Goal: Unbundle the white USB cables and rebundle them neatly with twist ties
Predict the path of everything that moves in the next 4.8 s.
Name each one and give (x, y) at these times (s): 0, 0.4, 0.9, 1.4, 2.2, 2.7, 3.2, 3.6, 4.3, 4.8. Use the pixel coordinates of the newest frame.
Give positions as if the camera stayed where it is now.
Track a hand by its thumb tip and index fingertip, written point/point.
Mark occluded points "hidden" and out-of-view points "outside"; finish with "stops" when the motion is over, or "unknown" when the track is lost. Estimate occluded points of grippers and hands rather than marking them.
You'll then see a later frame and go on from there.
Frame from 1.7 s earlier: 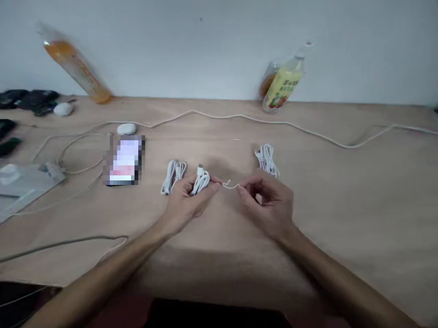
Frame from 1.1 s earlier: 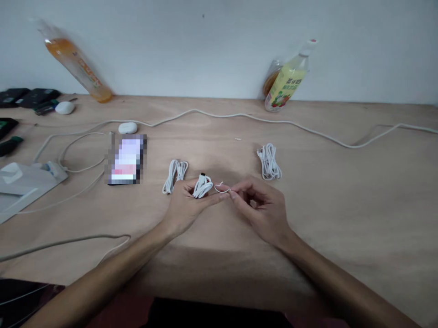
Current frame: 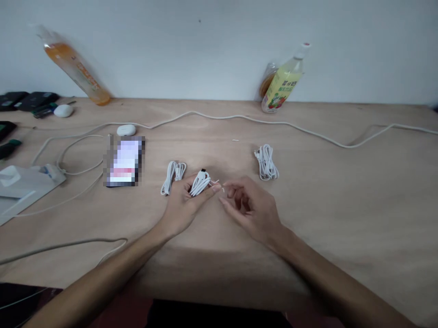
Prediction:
left hand: (222, 184)/(216, 191) (230, 187)/(219, 194) (228, 185)/(216, 195) (228, 185)/(216, 196) (229, 190)/(204, 199) (223, 188)/(213, 198) (220, 187)/(215, 195) stops
right hand: (224, 196)/(221, 192) (228, 190)/(222, 195) (224, 188)/(226, 194) (230, 190)/(222, 192) (228, 194)/(218, 191) (231, 195)/(221, 192) (227, 193)/(221, 193) stops

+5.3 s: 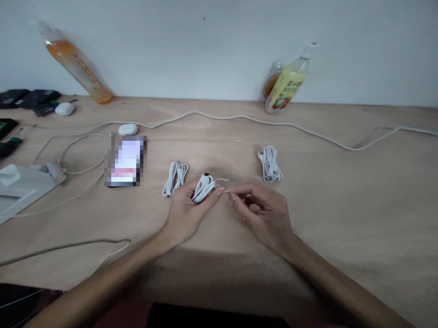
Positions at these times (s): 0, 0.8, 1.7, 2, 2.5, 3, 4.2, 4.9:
white USB cable: (203, 189) (206, 192) (207, 192) (209, 191) (208, 193) (211, 195) (207, 189) (206, 187)
white twist tie: (220, 185) (223, 189) (224, 202) (223, 202) (223, 203) (224, 199) (221, 198) (220, 200)
left hand: (221, 189)/(218, 197) (226, 194)/(215, 206) (226, 192)/(212, 206) (227, 194)/(214, 206) (226, 193)/(212, 205) (219, 194)/(211, 206) (224, 191)/(211, 204) (227, 191)/(207, 205)
right hand: (233, 193)/(226, 197) (236, 191)/(231, 182) (231, 193)/(228, 198) (234, 193)/(224, 199) (227, 191)/(230, 200) (229, 191)/(229, 196) (230, 195)/(223, 199) (230, 195)/(223, 199)

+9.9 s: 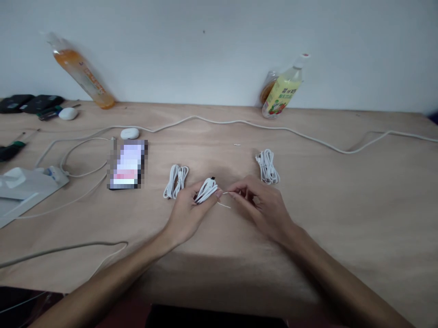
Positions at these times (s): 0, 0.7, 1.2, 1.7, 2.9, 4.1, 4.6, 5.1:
left hand: (221, 190)/(212, 203) (223, 191)/(211, 204) (222, 195)/(214, 205) (222, 196)/(215, 205) (225, 194)/(216, 203) (224, 193)/(214, 204) (215, 185)/(207, 195) (219, 187)/(217, 193)
right hand: (231, 190)/(227, 196) (230, 192)/(228, 200) (229, 196)/(233, 203) (228, 195)/(231, 204) (228, 194)/(229, 201) (229, 193)/(230, 201) (227, 193)/(224, 198) (223, 194)/(226, 203)

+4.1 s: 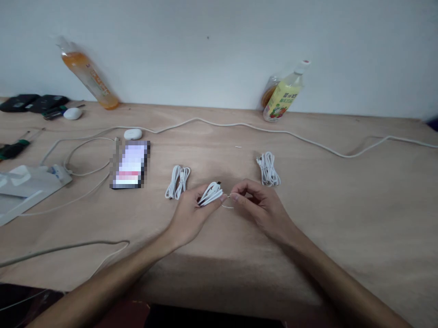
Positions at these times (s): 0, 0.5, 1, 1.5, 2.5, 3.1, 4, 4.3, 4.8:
white USB cable: (210, 194) (201, 187) (202, 189) (204, 191) (202, 187) (204, 190) (209, 196) (213, 200) (207, 195)
white twist tie: (224, 201) (218, 194) (223, 195) (226, 196) (225, 196) (223, 206) (227, 208) stops
left hand: (226, 195)/(216, 205) (217, 186)/(209, 196) (221, 188)/(219, 194) (226, 192)/(223, 194) (224, 191)/(222, 193) (227, 194)/(224, 192) (224, 197)/(226, 200) (219, 199)/(225, 200) (220, 194)/(224, 197)
right hand: (231, 194)/(232, 202) (229, 194)/(226, 199) (225, 195)/(227, 204) (226, 194)/(228, 199) (226, 195)/(229, 200) (224, 203)/(232, 209) (228, 199)/(233, 209) stops

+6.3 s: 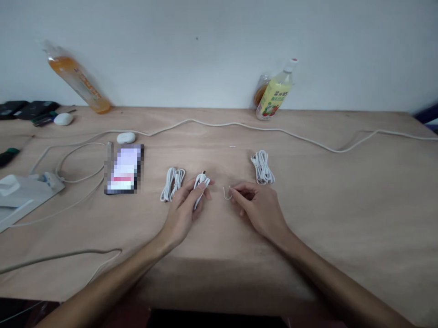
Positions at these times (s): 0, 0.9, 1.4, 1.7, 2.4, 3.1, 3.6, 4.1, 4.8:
white USB cable: (201, 189) (214, 200) (220, 202) (220, 203) (218, 195) (218, 201) (219, 194) (217, 191) (218, 191)
left hand: (208, 180)/(214, 186) (226, 196)/(230, 193) (221, 190)/(228, 190) (225, 193)/(225, 192) (213, 180)/(202, 183) (206, 175)/(196, 192) (225, 196)/(195, 195) (215, 185)/(187, 191) (212, 180)/(187, 192)
right hand: (229, 188)/(229, 198) (222, 191)/(222, 197) (227, 185)/(228, 194) (227, 186)/(227, 185) (234, 178)/(232, 187) (240, 172)/(234, 193) (244, 175)/(231, 192) (243, 171)/(228, 191) (252, 167)/(236, 184)

